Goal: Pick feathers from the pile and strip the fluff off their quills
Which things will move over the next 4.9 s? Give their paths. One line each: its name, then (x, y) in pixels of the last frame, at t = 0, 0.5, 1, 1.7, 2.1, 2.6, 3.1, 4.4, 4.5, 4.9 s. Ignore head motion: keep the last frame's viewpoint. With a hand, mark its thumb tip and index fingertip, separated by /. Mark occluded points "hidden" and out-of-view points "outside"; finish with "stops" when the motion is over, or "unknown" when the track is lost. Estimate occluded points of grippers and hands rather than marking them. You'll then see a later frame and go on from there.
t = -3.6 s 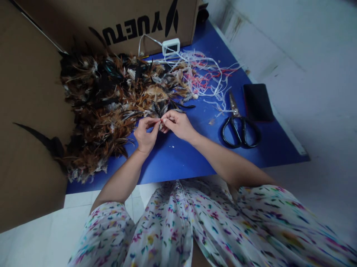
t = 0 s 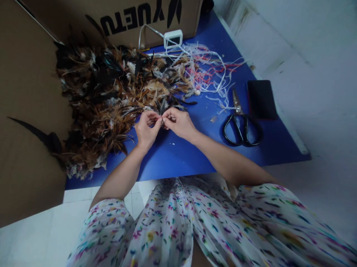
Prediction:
small bunch of dark feathers: (162, 108) (162, 109) (163, 108) (162, 108) (162, 108) (162, 107) (164, 101) (179, 102) (179, 101) (174, 101)
left hand: (162, 119)/(155, 114) (159, 119)/(155, 114) (159, 119)/(156, 114) (162, 118)/(152, 111) (160, 116)/(150, 111) (160, 116)/(150, 111) (160, 118)/(152, 113) (167, 119)/(167, 118) (168, 119)/(168, 121) (168, 120)/(166, 124)
right hand: (163, 120)/(163, 120) (160, 117)/(161, 117) (159, 115)/(160, 116) (160, 116)/(162, 118) (161, 114)/(164, 116) (164, 110)/(167, 113) (166, 109)/(168, 111) (167, 109)/(171, 111) (168, 110)/(170, 111) (169, 115)/(172, 111)

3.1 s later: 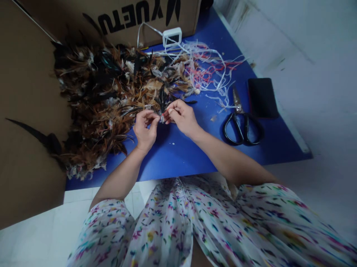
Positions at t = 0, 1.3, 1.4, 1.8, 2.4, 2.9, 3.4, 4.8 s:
small bunch of dark feathers: (163, 101) (178, 102) (179, 100) (173, 101) (148, 94) (150, 102) (46, 161) hidden
left hand: (159, 117)/(151, 113) (166, 119)/(166, 117) (167, 119)/(167, 121) (168, 120)/(166, 124) (157, 113)/(154, 115) (158, 124)/(156, 126) (60, 179)/(63, 181) (114, 133)/(110, 129)
right hand: (165, 108)/(168, 111) (167, 109)/(170, 111) (167, 110)/(170, 110) (168, 114)/(172, 110) (170, 113)/(171, 109) (169, 117)/(168, 114) (166, 124)/(164, 122) (165, 128)/(161, 129)

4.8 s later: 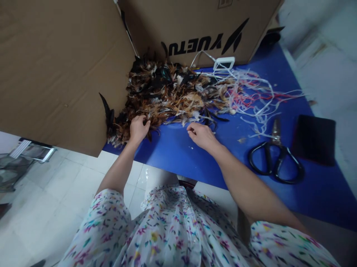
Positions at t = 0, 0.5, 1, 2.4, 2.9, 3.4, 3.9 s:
left hand: (148, 122)/(147, 118) (148, 109)/(147, 111) (164, 107)/(165, 101) (188, 114)/(189, 113) (184, 116)/(186, 118) (183, 116)/(183, 119) (188, 116)/(187, 119)
right hand: (190, 132)/(186, 132) (190, 133)/(186, 133) (190, 132)/(186, 133) (202, 117)/(203, 119) (196, 120)/(199, 123) (205, 117)/(203, 117) (208, 115)/(206, 115)

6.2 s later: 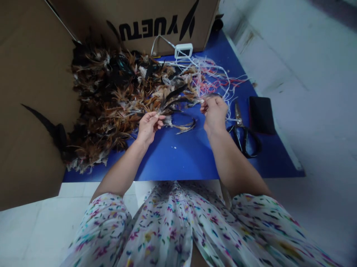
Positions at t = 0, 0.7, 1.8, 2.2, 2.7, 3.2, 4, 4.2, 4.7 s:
long black feather: (173, 95) (168, 109) stops
left hand: (161, 114)/(156, 115) (156, 112)/(154, 109) (166, 114)/(164, 121) (166, 113)/(163, 122) (169, 118)/(166, 124) (166, 115)/(163, 123) (164, 114)/(162, 122) (161, 112)/(158, 120) (159, 110)/(156, 119)
right hand: (205, 97)/(206, 102) (179, 113)/(182, 113) (177, 118)/(177, 118) (178, 117)/(178, 117) (174, 121)/(171, 123) (179, 119)/(177, 122) (174, 118)/(170, 121) (176, 117)/(172, 119) (181, 114)/(176, 116)

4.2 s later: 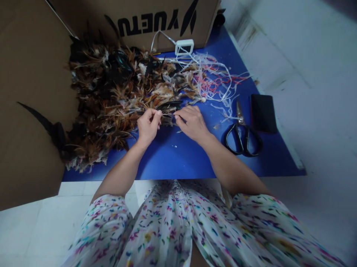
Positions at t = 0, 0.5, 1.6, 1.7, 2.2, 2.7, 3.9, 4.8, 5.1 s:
left hand: (161, 110)/(158, 119) (159, 109)/(156, 118) (172, 118)/(170, 122) (172, 118)/(169, 122) (167, 113)/(164, 118) (159, 108)/(155, 114) (150, 106)/(146, 110) (153, 108)/(149, 113) (147, 107)/(143, 112)
right hand: (177, 116)/(172, 118) (182, 112)/(177, 114) (179, 114)/(174, 116) (180, 113)/(176, 115) (183, 112)/(179, 114) (186, 110)/(181, 111) (197, 105)/(198, 108) (209, 95)/(208, 105) (221, 89)/(220, 100)

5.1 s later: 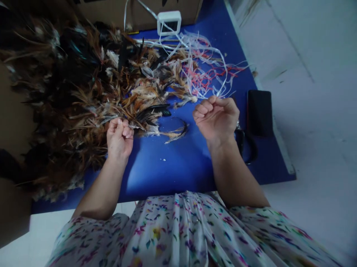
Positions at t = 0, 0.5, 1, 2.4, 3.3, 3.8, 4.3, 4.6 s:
left hand: (125, 116)/(119, 123) (133, 116)/(127, 123) (145, 126)/(140, 125) (163, 143)/(159, 130) (145, 125)/(156, 127) (157, 135)/(156, 133) (152, 126)/(149, 127) (151, 126)/(149, 127)
right hand: (215, 93)/(214, 106) (188, 107)/(190, 114) (215, 124)/(210, 120) (157, 145)/(158, 137) (150, 135)/(157, 130) (152, 120)/(163, 122) (176, 131)/(174, 130) (178, 137)/(176, 137)

